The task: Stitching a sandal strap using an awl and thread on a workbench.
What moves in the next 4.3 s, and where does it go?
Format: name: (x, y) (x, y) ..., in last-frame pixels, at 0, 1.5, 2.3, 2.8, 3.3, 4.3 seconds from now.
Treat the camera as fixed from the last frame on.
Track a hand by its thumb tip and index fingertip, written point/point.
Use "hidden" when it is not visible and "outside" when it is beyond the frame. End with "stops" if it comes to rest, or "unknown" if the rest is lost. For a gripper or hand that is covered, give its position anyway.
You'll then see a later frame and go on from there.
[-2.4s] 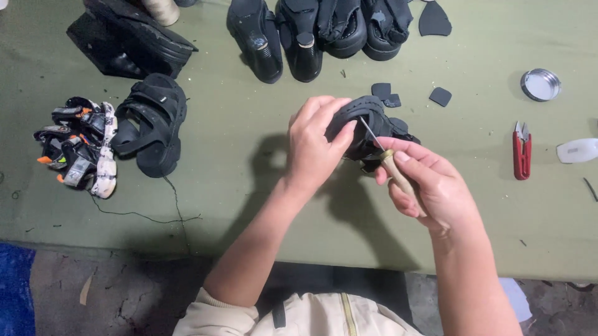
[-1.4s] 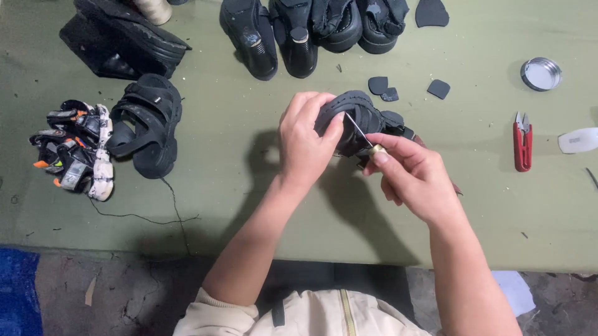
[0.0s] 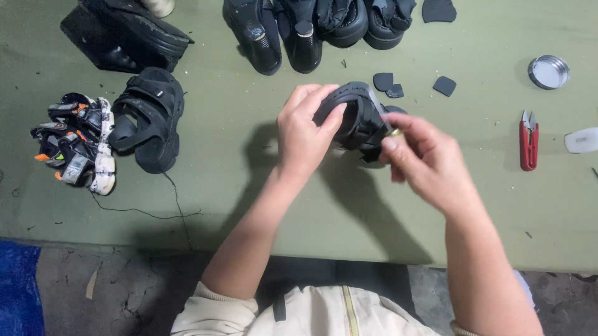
black strappy sandal: (360, 119) (369, 111) (370, 112) (371, 110) (372, 110) (358, 165)
wooden-handled awl: (392, 134) (364, 142) (364, 141) (366, 141) (364, 141) (404, 145)
left hand: (337, 106)/(335, 87) (333, 102)/(332, 76) (337, 102)/(336, 75) (337, 103)/(335, 74) (337, 102)/(337, 74) (345, 124)/(349, 108)
right hand: (386, 143)/(380, 121) (363, 147)/(358, 114) (363, 147)/(358, 114) (363, 144)/(359, 115) (361, 145)/(357, 116) (382, 161)/(392, 142)

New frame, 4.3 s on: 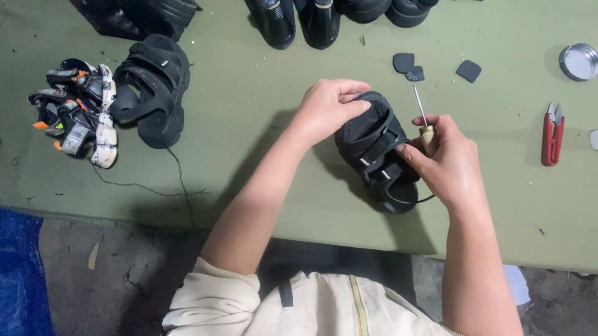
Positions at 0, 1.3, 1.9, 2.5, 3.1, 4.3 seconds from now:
black strappy sandal: (376, 151) (379, 157) (377, 154) (375, 152) (375, 153) (380, 101)
wooden-handled awl: (427, 133) (410, 128) (411, 132) (410, 128) (407, 129) (434, 110)
left hand: (365, 106)/(369, 90) (367, 124)/(376, 106) (379, 103)/(382, 101) (351, 91)/(356, 86) (347, 126)/(339, 95) (338, 116)/(334, 91)
right hand: (402, 148)/(413, 128) (417, 149)/(411, 118) (410, 145)/(411, 121) (408, 144)/(410, 119) (408, 145)/(407, 119) (409, 116)/(425, 97)

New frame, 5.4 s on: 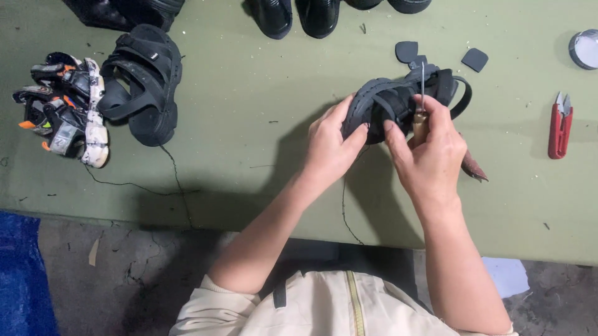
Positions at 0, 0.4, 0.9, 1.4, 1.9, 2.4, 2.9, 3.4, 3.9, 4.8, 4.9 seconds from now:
black strappy sandal: (397, 105) (398, 105) (408, 105) (429, 94) (437, 92) (438, 91) (434, 94) (420, 95) (416, 97) (421, 102) (421, 103)
wooden-handled awl: (420, 116) (420, 108) (415, 130) (406, 134) (413, 132) (415, 131) (413, 135) (405, 134) (396, 143) (402, 139) (401, 139)
left hand: (365, 124)/(353, 94) (365, 124)/(361, 98) (365, 116)/(363, 80) (384, 88)/(396, 53) (392, 83)/(398, 47) (393, 80)/(395, 49) (388, 83)/(391, 52) (372, 89)/(377, 60) (365, 89)/(367, 59) (375, 97)/(378, 70) (374, 97)/(377, 71)
right hand: (391, 125)/(418, 100) (398, 109)/(415, 94) (387, 144)/(416, 114) (403, 147)/(407, 109) (414, 140)/(419, 104) (417, 140)/(418, 104) (416, 141)/(414, 107) (404, 140)/(403, 106) (394, 151)/(387, 117) (402, 146)/(397, 112) (401, 146)/(396, 113)

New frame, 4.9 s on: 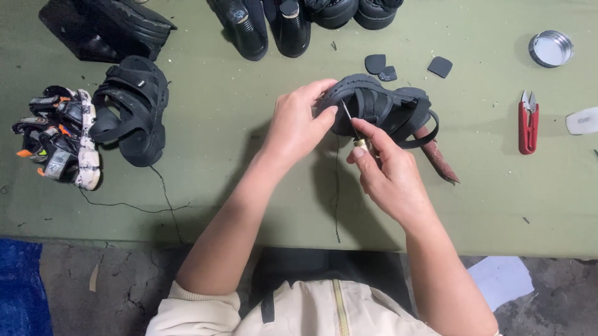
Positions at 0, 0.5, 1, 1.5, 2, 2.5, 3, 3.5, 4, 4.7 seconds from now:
black strappy sandal: (378, 110) (379, 106) (383, 109) (375, 112) (367, 114) stops
wooden-handled awl: (361, 144) (364, 129) (360, 120) (375, 110) (412, 85) (387, 138) (352, 144) (349, 143) (350, 148) (351, 149)
black thread: (337, 190) (337, 190) (331, 194) (342, 196) (368, 158) hidden hidden hidden hidden hidden
left hand: (335, 107)/(337, 84) (334, 113)/(330, 91) (331, 123)/(328, 97) (335, 118)/(336, 88) (330, 111)/(332, 91) (324, 103)/(325, 83) (328, 102)/(330, 81) (327, 110)/(328, 83) (327, 111)/(328, 84) (328, 112)/(332, 86)
right hand: (360, 151)/(354, 120) (347, 134)/(363, 112) (349, 121)/(359, 102) (367, 111)/(375, 91) (405, 91)/(414, 69) (374, 152)/(383, 117) (350, 152)/(348, 126) (349, 150)/(348, 126) (349, 156)/(345, 130) (351, 155)/(346, 133)

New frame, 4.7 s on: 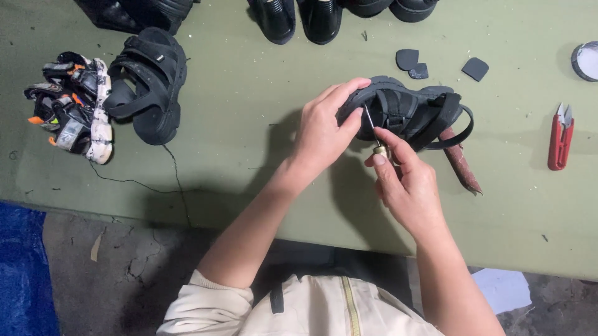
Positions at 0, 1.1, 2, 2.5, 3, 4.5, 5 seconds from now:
black strappy sandal: (402, 113) (417, 114) (418, 115) (418, 115) (406, 105) (402, 106) (409, 110)
wooden-handled awl: (380, 149) (400, 148) (402, 147) (406, 147) (398, 136) (381, 134) (391, 139)
left hand: (360, 108)/(368, 80) (372, 111)/(392, 78) (374, 112)/(393, 79) (374, 111)/(393, 79) (362, 98)/(371, 68) (360, 97)/(364, 63) (370, 109)/(377, 76)
right hand: (380, 157)/(377, 132) (399, 163)/(397, 136) (401, 159)/(400, 134) (404, 157)/(404, 131) (396, 147)/(396, 121) (384, 147)/(381, 122) (391, 152)/(392, 125)

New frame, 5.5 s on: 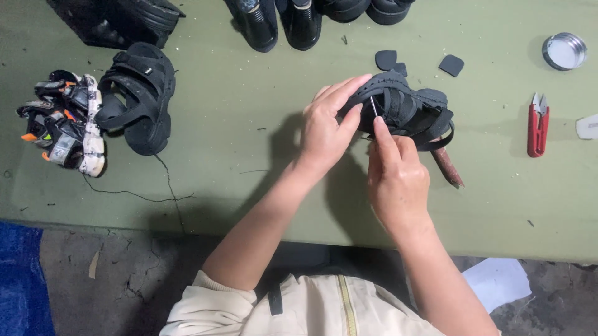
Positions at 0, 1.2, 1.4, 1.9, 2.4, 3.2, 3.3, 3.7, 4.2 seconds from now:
black strappy sandal: (397, 108) (446, 106) (449, 106) (445, 103) (438, 105) (427, 105) stops
wooden-handled awl: (378, 133) (431, 147) (432, 139) (428, 140) (414, 128) (406, 135) (405, 132) (413, 145) (422, 142)
left hand: (357, 105)/(367, 78) (401, 99)/(430, 75) (405, 98)/(434, 74) (399, 95)/(426, 72) (396, 94)/(411, 72) (386, 97)/(397, 74) stops
right hand: (379, 149)/(378, 123) (439, 148)/(432, 120) (429, 148)/(432, 119) (436, 141)/(428, 114) (420, 142)/(418, 115) (406, 146)/(409, 117) (408, 145)/(410, 117) (423, 142)/(410, 121) (434, 137)/(414, 123)

